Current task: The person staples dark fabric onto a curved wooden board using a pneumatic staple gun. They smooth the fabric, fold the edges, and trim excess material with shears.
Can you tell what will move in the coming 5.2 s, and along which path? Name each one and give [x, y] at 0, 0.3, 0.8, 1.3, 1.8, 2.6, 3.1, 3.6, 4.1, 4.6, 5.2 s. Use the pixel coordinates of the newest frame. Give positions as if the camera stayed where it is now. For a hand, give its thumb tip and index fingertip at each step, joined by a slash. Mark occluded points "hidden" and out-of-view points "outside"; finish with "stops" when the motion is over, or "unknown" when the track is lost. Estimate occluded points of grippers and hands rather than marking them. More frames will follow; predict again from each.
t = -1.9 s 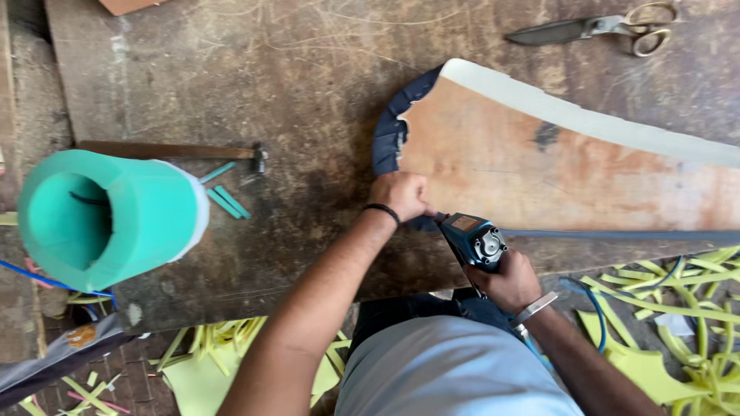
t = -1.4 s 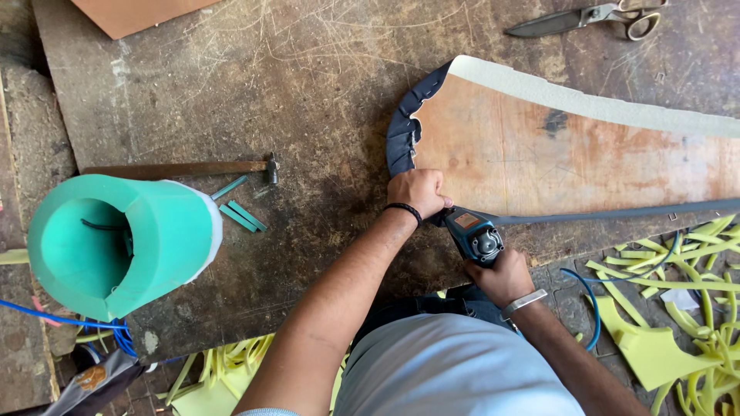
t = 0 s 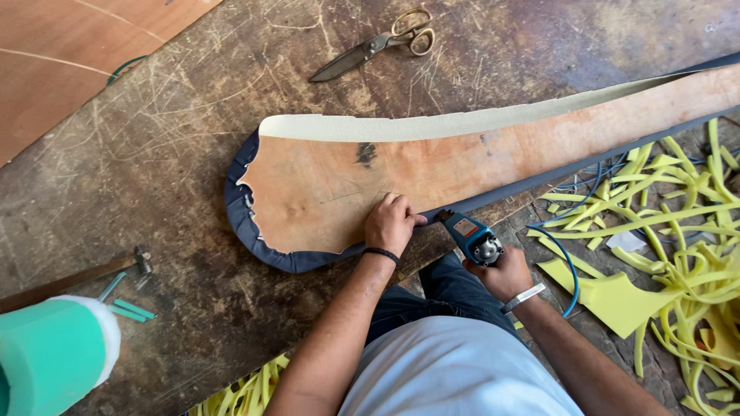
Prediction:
blue pneumatic staple gun: [472, 237] [471, 232] [684, 223] outside outside [630, 197] [620, 199] [616, 124] [546, 20] [506, 41] [506, 41]
curved wooden board with dark fabric: [486, 165] [488, 161] [508, 148] [523, 180] [538, 178] [527, 171] [518, 170] [495, 181] [467, 218] [451, 227] [433, 220]
large metal shears: [377, 45] [377, 45] [377, 45] [377, 45] [377, 45] [377, 45] [377, 45] [377, 45] [377, 45] [387, 82] [330, 177]
left hand: [425, 219]/[406, 215] [428, 218]/[408, 212] [569, 181]/[561, 147] [677, 159]/[667, 152] [666, 165]/[646, 155] [564, 187]/[549, 179] [499, 175]/[498, 167] [413, 190]/[384, 164] [334, 183]/[313, 162] [318, 197]/[320, 193] [313, 197]/[310, 194]
right hand: [466, 267]/[474, 259] [468, 260]/[475, 253] [634, 253]/[639, 253] [711, 211]/[714, 202] [710, 203]/[709, 198] [592, 232]/[594, 222] [589, 232]/[593, 225] [619, 152]/[605, 126] [554, 52]/[550, 31] [430, 79]/[423, 69] [385, 188]/[398, 154]

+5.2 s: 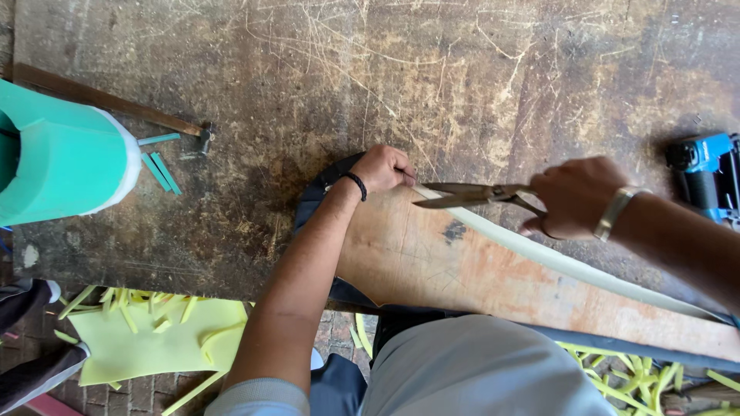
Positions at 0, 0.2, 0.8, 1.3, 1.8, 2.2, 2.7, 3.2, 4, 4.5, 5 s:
curved wooden board with dark fabric: [526, 283] [524, 279] [531, 282] [538, 283] [549, 284] [550, 280] [566, 265] [588, 286] [616, 284] [629, 284] [654, 300]
large metal shears: [497, 194] [488, 191] [506, 209] [536, 222] [566, 311] [556, 291] [624, 332] [623, 328] [659, 329] outside outside
left hand: [414, 183]/[414, 179] [413, 180]/[412, 173] [416, 176]/[415, 170] [432, 174]/[430, 169] [472, 215]/[468, 216] [473, 212]/[478, 220] [572, 222]/[566, 220] [565, 243]/[569, 248] [574, 246]/[576, 249] [673, 274]/[649, 260] [680, 278]/[685, 286]
right hand: [522, 233]/[553, 208] [519, 219]/[549, 204] [520, 249]/[550, 233] [551, 262]/[582, 249] [581, 325]/[586, 364] [558, 310]/[584, 342] [622, 363]/[616, 400] [604, 355]/[616, 390] [647, 355]/[641, 384] outside [736, 392]/outside

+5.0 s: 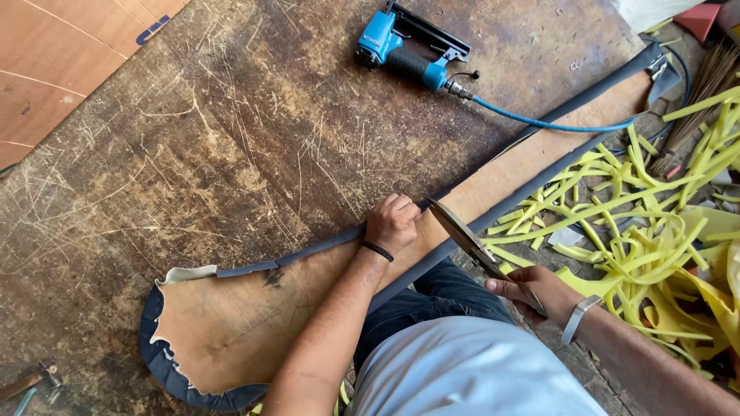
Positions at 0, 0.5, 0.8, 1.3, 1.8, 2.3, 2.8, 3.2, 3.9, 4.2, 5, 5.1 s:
blue pneumatic staple gun: [410, 51] [410, 51] [410, 51] [410, 51] [410, 51] [379, 52] [470, 25] [477, 107] [478, 115] stops
curved wooden board with dark fabric: [399, 245] [372, 254] [349, 266] [347, 268] [364, 255] [381, 249] [310, 235] [317, 229] [313, 242] [316, 226] [335, 221] [336, 217]
large metal shears: [481, 254] [436, 291] [388, 292] [395, 307] [318, 173] [273, 155] stops
left hand: [407, 210]/[411, 215] [324, 244]/[318, 239] [311, 259]/[306, 264] [313, 258]/[308, 260] [343, 251]/[331, 235] [357, 235]/[348, 238] [277, 247]/[279, 229] [305, 223]/[289, 226] [302, 247]/[303, 242] [307, 229]/[306, 195] [330, 225]/[323, 188] [323, 210]/[326, 176]
right hand: [488, 279]/[512, 299] [454, 317]/[471, 333] [409, 314]/[434, 332] [409, 326]/[437, 345] [337, 202]/[354, 192] [388, 93]/[388, 48] [487, 76]/[500, 42] [467, 140]/[479, 102] [318, 238]/[309, 235] [324, 241]/[313, 236] [360, 191]/[346, 196] [367, 195]/[354, 197]

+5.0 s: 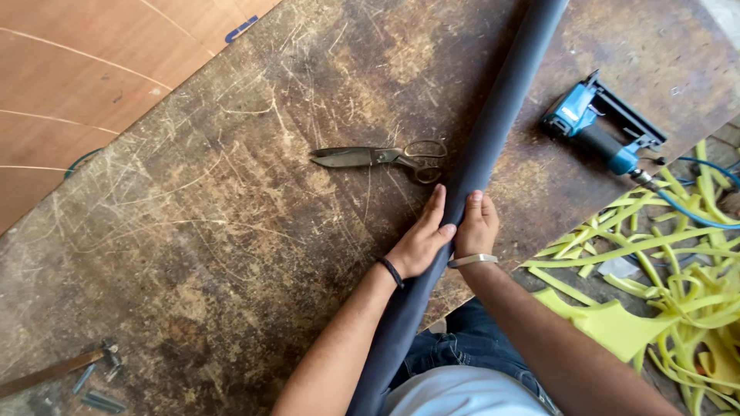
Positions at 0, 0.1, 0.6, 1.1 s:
curved wooden board with dark fabric: [451, 220] [452, 216] [460, 205] [458, 217]
left hand: [452, 221]/[441, 186] [449, 204]/[445, 175] [490, 179]/[473, 137] [455, 205]/[449, 161]
right hand: [477, 191]/[460, 196] [483, 196]/[467, 199] [488, 181]/[471, 180] [473, 171]/[479, 184]

